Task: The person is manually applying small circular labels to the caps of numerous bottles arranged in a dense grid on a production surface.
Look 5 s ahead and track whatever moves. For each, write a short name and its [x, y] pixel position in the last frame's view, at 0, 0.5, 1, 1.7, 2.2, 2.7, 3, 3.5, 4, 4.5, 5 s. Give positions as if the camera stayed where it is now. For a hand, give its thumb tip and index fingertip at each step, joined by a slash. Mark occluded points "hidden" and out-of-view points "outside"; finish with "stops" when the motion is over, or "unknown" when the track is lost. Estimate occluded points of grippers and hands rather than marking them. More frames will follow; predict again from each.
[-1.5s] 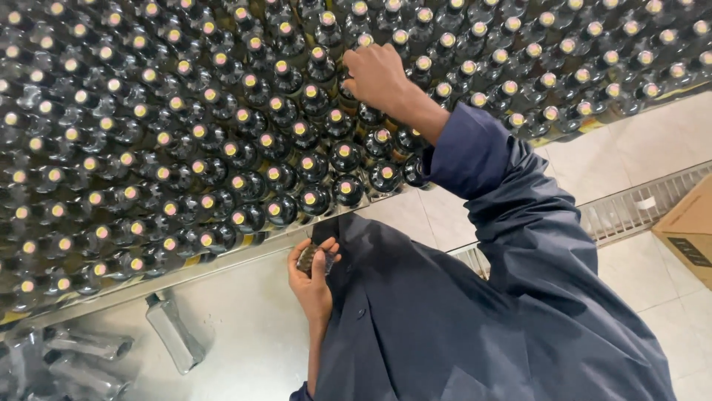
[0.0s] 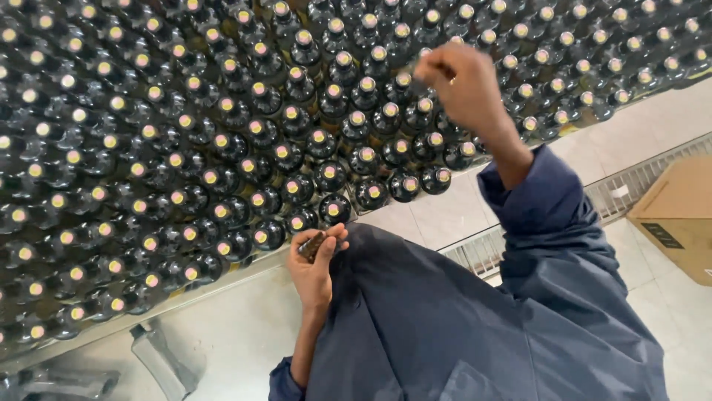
stack of dark-edged plastic cap seals: [315, 245] [303, 250] [305, 246] [338, 243] [339, 254] [328, 271] [334, 280] [321, 287] [310, 291] [297, 283] [310, 261]
clear plastic cap seal: [418, 74] [443, 20] [432, 24] hidden hidden hidden hidden hidden hidden hidden hidden
left hand: [330, 238]/[322, 236] [317, 243]/[308, 241] [321, 239]/[313, 238] [349, 242]/[345, 234] [340, 253]/[334, 236] [341, 262]/[336, 249] [344, 273]/[340, 251] [348, 304]/[324, 239] [325, 275]/[343, 288] [320, 265]/[337, 274] [319, 261]/[321, 238]
right hand: [421, 66]/[423, 74] outside/[458, 23] [416, 29]/[438, 9] [350, 253]/[350, 225] [348, 259]/[344, 225] [339, 265]/[328, 253] [334, 273]/[330, 271] [331, 294]/[331, 299] [327, 288]/[323, 289] [317, 289]/[320, 288] [317, 268]/[329, 274]

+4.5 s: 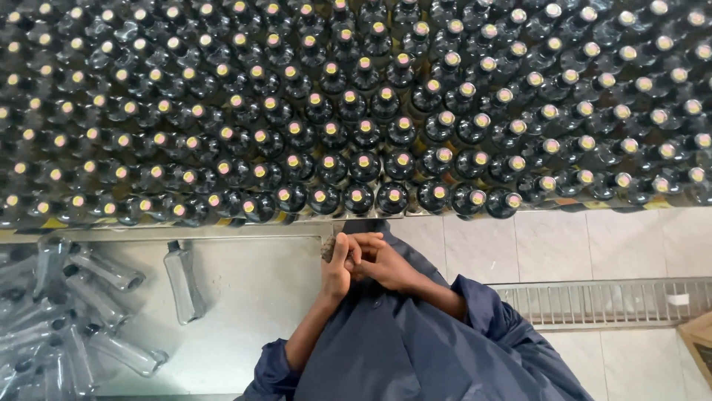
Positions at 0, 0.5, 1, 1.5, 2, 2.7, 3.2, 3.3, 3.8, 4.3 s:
stack of dark-edged plastic cap seals: [332, 251] [350, 235] [348, 234] [341, 235] [339, 244] [334, 238] stops
left hand: [362, 239]/[374, 254] [360, 237]/[368, 217] [354, 229]/[369, 225] [346, 228]/[360, 229] [348, 234]/[365, 233] [328, 235]/[348, 226] [328, 233]/[347, 226] [327, 232]/[345, 225] [328, 230]/[343, 216] [333, 232]/[346, 218]
right hand: [346, 264]/[347, 265] [353, 245]/[361, 255] [354, 244]/[365, 260] [358, 255]/[357, 223] [364, 259]/[371, 224] [362, 252]/[363, 233] [357, 246]/[358, 229] [358, 241]/[359, 222] [352, 247]/[351, 214] [356, 254]/[359, 207]

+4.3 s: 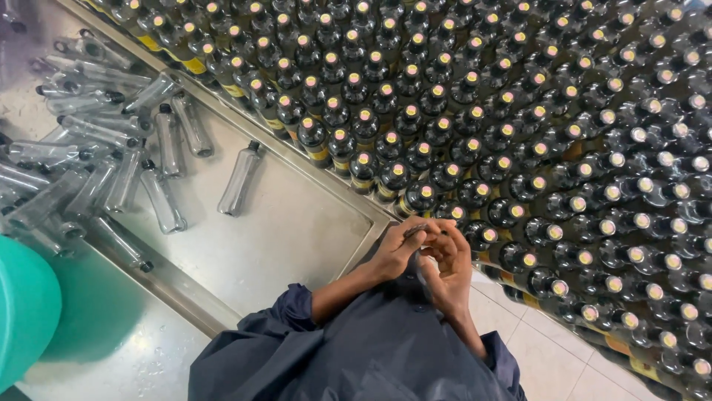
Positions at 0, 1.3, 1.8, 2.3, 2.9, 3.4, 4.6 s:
stack of dark-edged plastic cap seals: [416, 231] [413, 231] [407, 225] [410, 232] [418, 234] [427, 245] [305, 171]
left hand: [428, 229]/[443, 225] [426, 227]/[441, 223] [414, 220]/[431, 221] [420, 226]/[437, 227] [434, 230]/[449, 229] [442, 238]/[455, 239] [333, 175]/[332, 168]
right hand: [419, 259]/[451, 223] [409, 268]/[440, 225] [410, 272]/[433, 233] [419, 269]/[434, 239] [414, 283]/[440, 236] [428, 277]/[442, 251] [304, 166]/[305, 146]

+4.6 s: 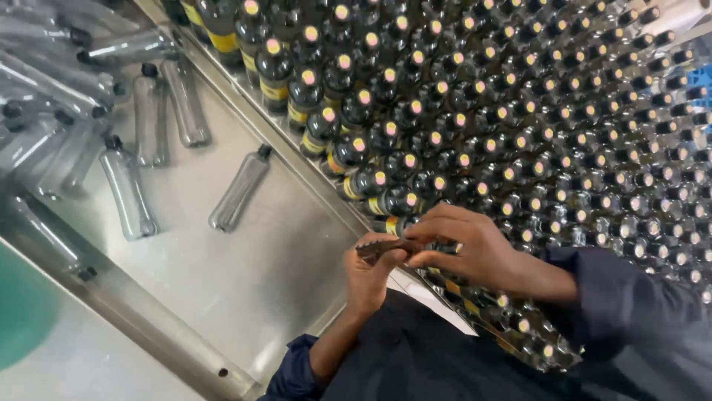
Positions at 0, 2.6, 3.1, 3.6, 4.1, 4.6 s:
stack of dark-edged plastic cap seals: [382, 247] [235, 247] [235, 251] [235, 262] [274, 261] [332, 251]
left hand: [402, 251]/[398, 240] [247, 229]/[249, 230] [246, 233]/[248, 235] [246, 243]/[248, 244] [278, 255]/[279, 247] [343, 247]/[348, 245]
right hand: [403, 259]/[403, 233] outside outside outside [572, 95]/[609, 31] unknown

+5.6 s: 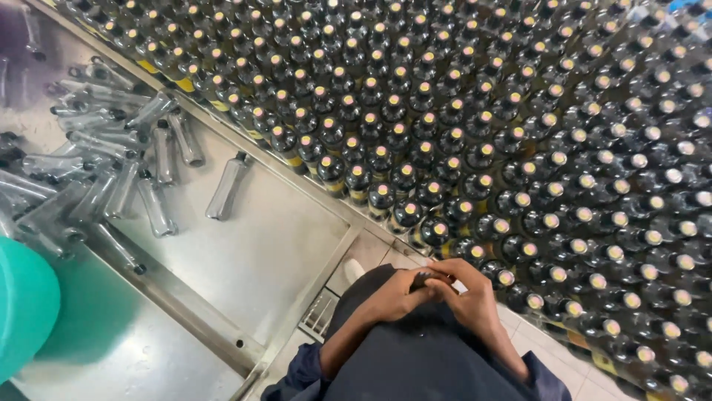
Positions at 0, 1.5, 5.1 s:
stack of dark-edged plastic cap seals: [423, 280] [473, 345] outside
left hand: [443, 288]/[445, 287] [477, 352]/[494, 360] outside
right hand: [425, 280]/[429, 260] [533, 368]/[564, 372] unknown

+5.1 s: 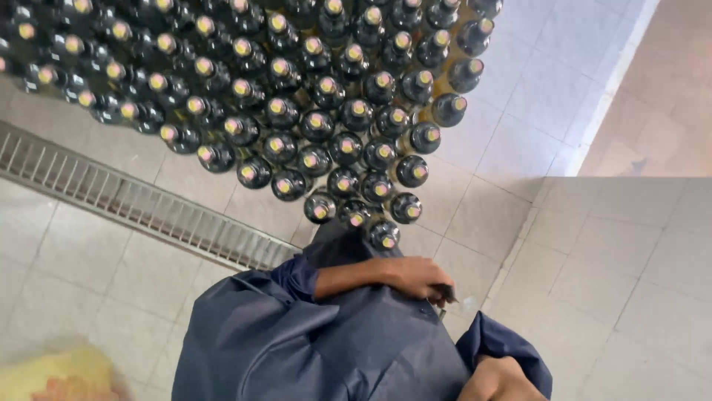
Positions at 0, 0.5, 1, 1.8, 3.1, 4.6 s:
stack of dark-edged plastic cap seals: [444, 292] [563, 267] [595, 138] outside outside outside
left hand: [442, 299]/[451, 306] [567, 277]/[574, 273] [607, 142]/[612, 141] outside outside outside

